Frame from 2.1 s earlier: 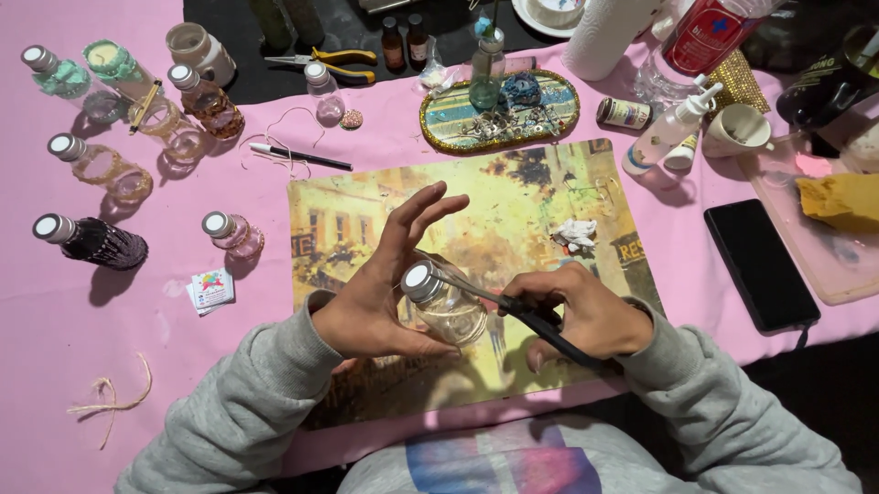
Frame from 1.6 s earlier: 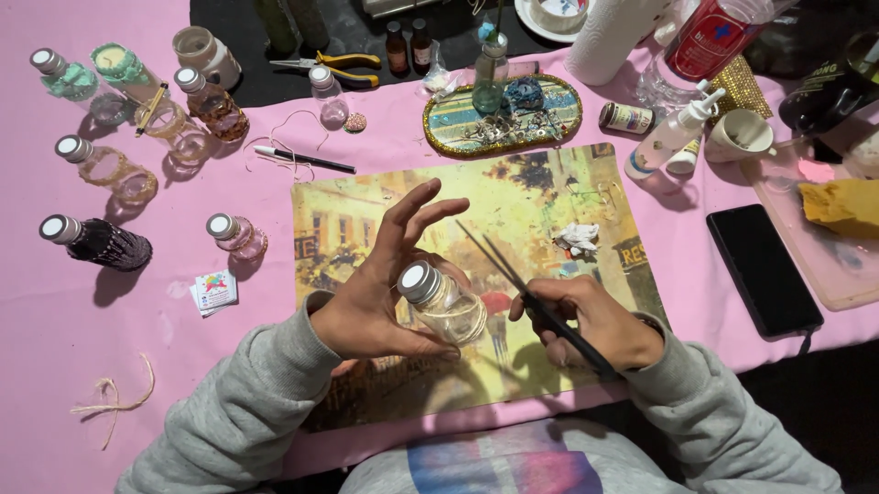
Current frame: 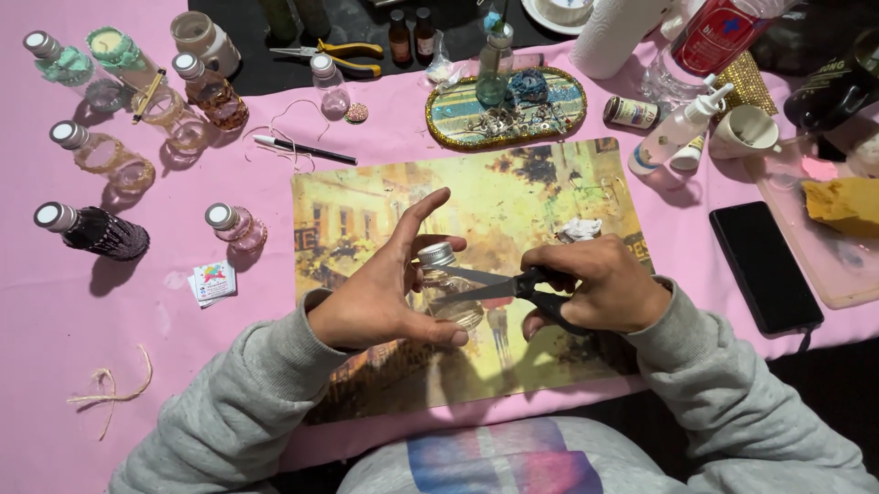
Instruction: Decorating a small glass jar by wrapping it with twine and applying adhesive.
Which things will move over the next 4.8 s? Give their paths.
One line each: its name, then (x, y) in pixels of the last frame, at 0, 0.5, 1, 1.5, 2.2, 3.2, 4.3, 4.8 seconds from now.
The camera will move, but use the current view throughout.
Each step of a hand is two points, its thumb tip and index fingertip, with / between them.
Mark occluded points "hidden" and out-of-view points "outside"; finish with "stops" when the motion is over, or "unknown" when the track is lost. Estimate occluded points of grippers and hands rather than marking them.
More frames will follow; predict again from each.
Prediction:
black-handled scissors: (523, 285) (526, 282) (506, 279) (523, 292) (514, 306) (509, 306) (513, 309) (523, 293)
left hand: (461, 341)/(446, 194) (460, 340)/(448, 193) (454, 350)/(456, 201) (449, 345)/(455, 190) (448, 346)/(454, 187) (445, 345)/(456, 187) (441, 335)/(445, 177) (436, 315)/(442, 195)
right hand: (528, 325)/(527, 268) (530, 344)/(522, 275) (521, 290)/(507, 257) (524, 360)/(517, 278) (513, 365)/(506, 289) (506, 366)/(501, 287) (500, 359)/(500, 299) (542, 315)/(530, 266)

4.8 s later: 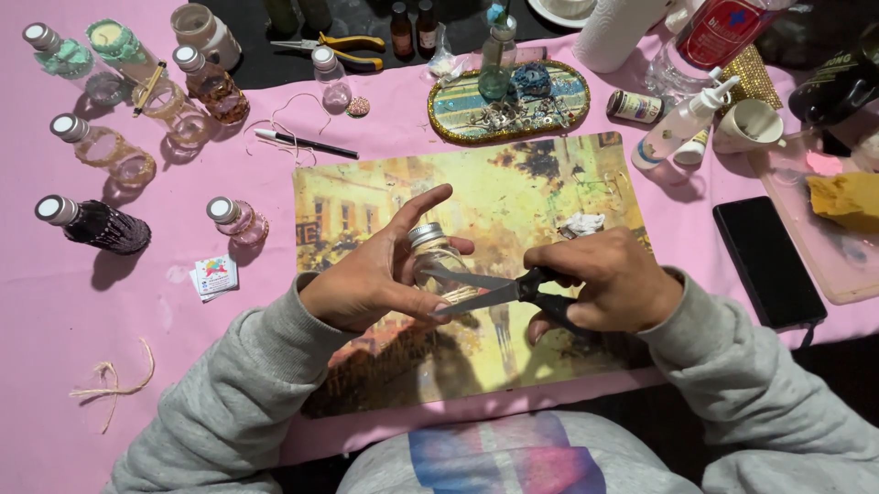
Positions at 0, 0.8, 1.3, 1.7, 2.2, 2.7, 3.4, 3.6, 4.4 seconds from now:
small twine-wrapped glass jar with silver lid: (441, 266) (426, 244) (426, 246) (425, 245) (425, 247) (434, 249) (439, 260) (437, 256) (439, 250)
black-handled scissors: (525, 288) (557, 278) (506, 299) (501, 306) (503, 306) (558, 238) (512, 216) (506, 209) (513, 243)
left hand: (438, 309)/(444, 189) (445, 286)/(416, 167) (461, 284)/(388, 162) (458, 280)/(386, 161) (462, 285)/(391, 161) (475, 287)/(388, 157) (465, 298)/(407, 162) (463, 293)/(412, 155) (441, 284)/(442, 210)
right hand: (543, 311)/(532, 261) (529, 333)/(544, 269) (471, 340)/(514, 279) (470, 343)/(503, 290) (489, 321)/(500, 289) (506, 289)/(515, 240) (478, 275)/(470, 246) (470, 277)/(468, 243) (461, 289)/(480, 227)

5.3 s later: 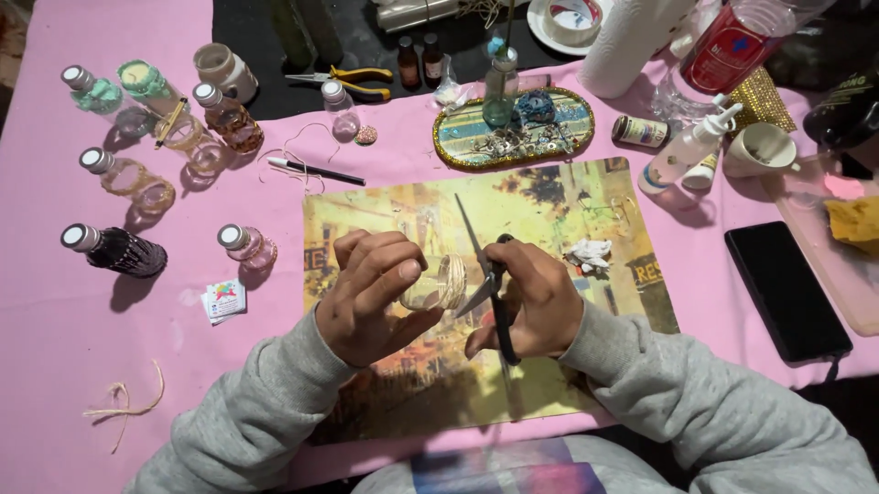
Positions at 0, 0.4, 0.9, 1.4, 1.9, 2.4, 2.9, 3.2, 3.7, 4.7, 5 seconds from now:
small twine-wrapped glass jar with silver lid: (426, 281) (435, 269) (427, 257) (429, 292) (430, 315) (420, 321) (424, 321) (423, 323) (425, 319) (425, 326) (430, 328)
black-handled scissors: (492, 280) (481, 281) (481, 285) (485, 298) (503, 289) (499, 300) (501, 309) (499, 310) (503, 286) (535, 298) (521, 303)
left hand: (444, 311)/(411, 266) (437, 287)/(427, 267) (428, 274)/(416, 265) (427, 304)/(426, 340) (446, 345)/(409, 286) (442, 353)/(368, 265) (439, 367)/(369, 236) (439, 368)/(374, 238) (439, 360)/(389, 254) (417, 367)/(419, 227) (421, 370)/(430, 225)
right hand: (464, 347)/(487, 255) (454, 350)/(479, 262) (452, 333)/(479, 282) (478, 367)/(469, 287) (525, 368)/(485, 275) (525, 368)/(481, 290) (523, 375)/(482, 296) (518, 376)/(480, 296) (523, 361)/(488, 274) (563, 351)/(530, 288) (552, 355)/(516, 288)

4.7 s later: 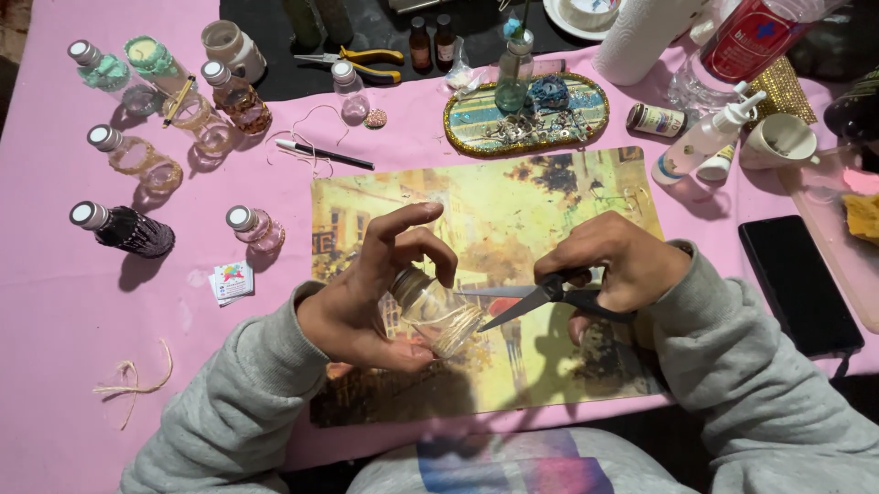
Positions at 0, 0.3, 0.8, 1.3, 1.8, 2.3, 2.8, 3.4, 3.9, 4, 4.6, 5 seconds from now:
small twine-wrapped glass jar with silver lid: (437, 312) (441, 314) (439, 318) (439, 318) (442, 322) (443, 322) (442, 322) (442, 303) (443, 284) (443, 283) (436, 282) (436, 282)
black-handled scissors: (547, 290) (533, 294) (532, 296) (537, 291) (522, 295) (517, 300) (519, 295) (537, 273) (525, 280) (524, 279) stops
left hand: (428, 353)/(434, 212) (432, 356)/(444, 210) (431, 364)/(456, 211) (427, 364)/(458, 205) (426, 367)/(462, 208) (425, 369)/(464, 209) (423, 369)/(462, 209) (447, 340)/(440, 239) (446, 321)/(433, 215) (449, 319)/(431, 214) (455, 321)/(424, 204) (451, 320)/(423, 203)
right hand: (574, 343)/(542, 279) (563, 346)/(528, 279) (566, 346)/(525, 280) (567, 341)/(535, 279) (559, 353)/(517, 283) (548, 352)/(511, 287) (533, 318)/(517, 284) (551, 342)/(524, 260) (534, 329)/(526, 260) (530, 324)/(524, 262) (536, 290)/(526, 258) (524, 295)/(527, 254)

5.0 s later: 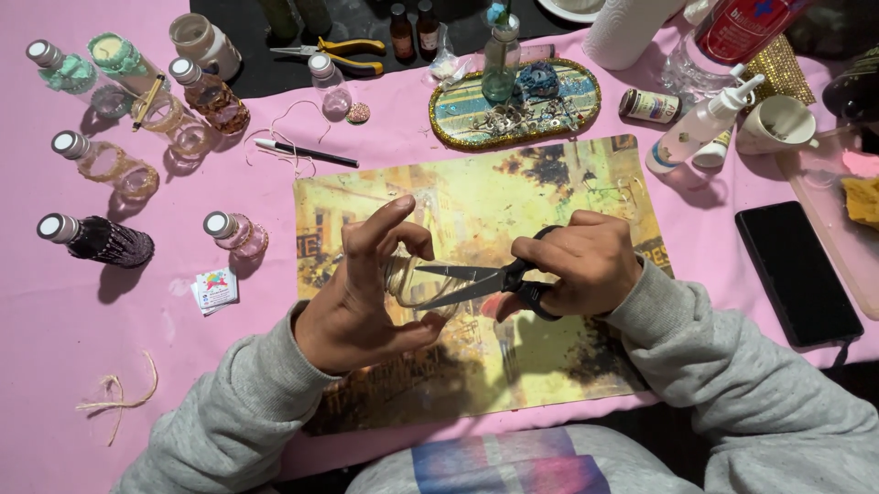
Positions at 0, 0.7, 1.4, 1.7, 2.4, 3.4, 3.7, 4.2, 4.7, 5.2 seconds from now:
small twine-wrapped glass jar with silver lid: (423, 284) (456, 288) (455, 274) (457, 263) (480, 222) (467, 254) (445, 255) (410, 241) (426, 240) (441, 250)
black-handled scissors: (510, 279) (528, 236) (533, 228) (534, 219) (535, 199) (532, 229) (529, 248) (501, 283) (511, 276) (504, 272)
left hand: (442, 321)/(405, 203) (452, 316)/(462, 280) (425, 337)/(393, 301) (303, 415)/(259, 447) (395, 283)/(385, 296) (467, 294)/(438, 216) (458, 298)/(418, 205) (430, 305)/(386, 180) (447, 299)/(400, 186) (440, 294)/(414, 193)
right hand: (517, 290)/(518, 249) (504, 317)/(490, 247) (488, 302)/(494, 244) (488, 289)/(493, 235) (528, 229)/(499, 216) (488, 296)/(491, 243) (503, 328)/(489, 248) (494, 333)/(489, 261) (505, 332)/(502, 253) (495, 325)/(496, 250)

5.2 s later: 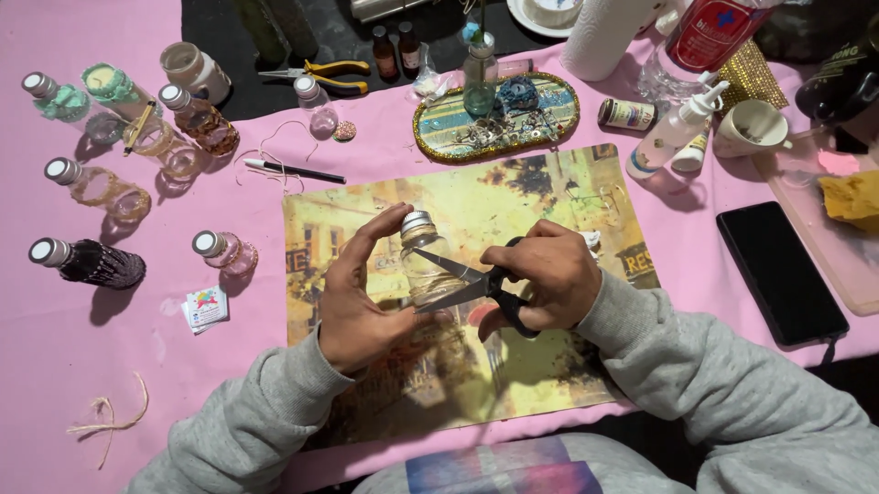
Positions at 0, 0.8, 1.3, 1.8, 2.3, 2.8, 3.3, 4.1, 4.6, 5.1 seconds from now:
small twine-wrapped glass jar with silver lid: (430, 261) (422, 258) (411, 258) (413, 263) (450, 283) (451, 283) (431, 268) stops
black-handled scissors: (492, 281) (511, 271) (513, 270) (521, 264) (536, 266) (515, 295) (542, 267) (496, 282) (492, 288) (523, 269)
left hand: (430, 304)/(402, 207) (439, 309)/(399, 204) (426, 297)/(391, 203) (418, 303)/(406, 212) (452, 315)/(450, 246) (451, 318)/(442, 240) (443, 313)/(416, 214) (433, 313)/(413, 215) (447, 314)/(421, 219) (444, 315)/(416, 216)
right hand: (485, 334)/(484, 260) (496, 343)/(498, 249) (514, 297)/(509, 242) (514, 301)/(509, 248) (491, 296)/(505, 258) (486, 313)/(504, 267) (510, 290)/(514, 254) (499, 312)/(492, 259) (494, 340)/(488, 277) (500, 318)/(502, 248)

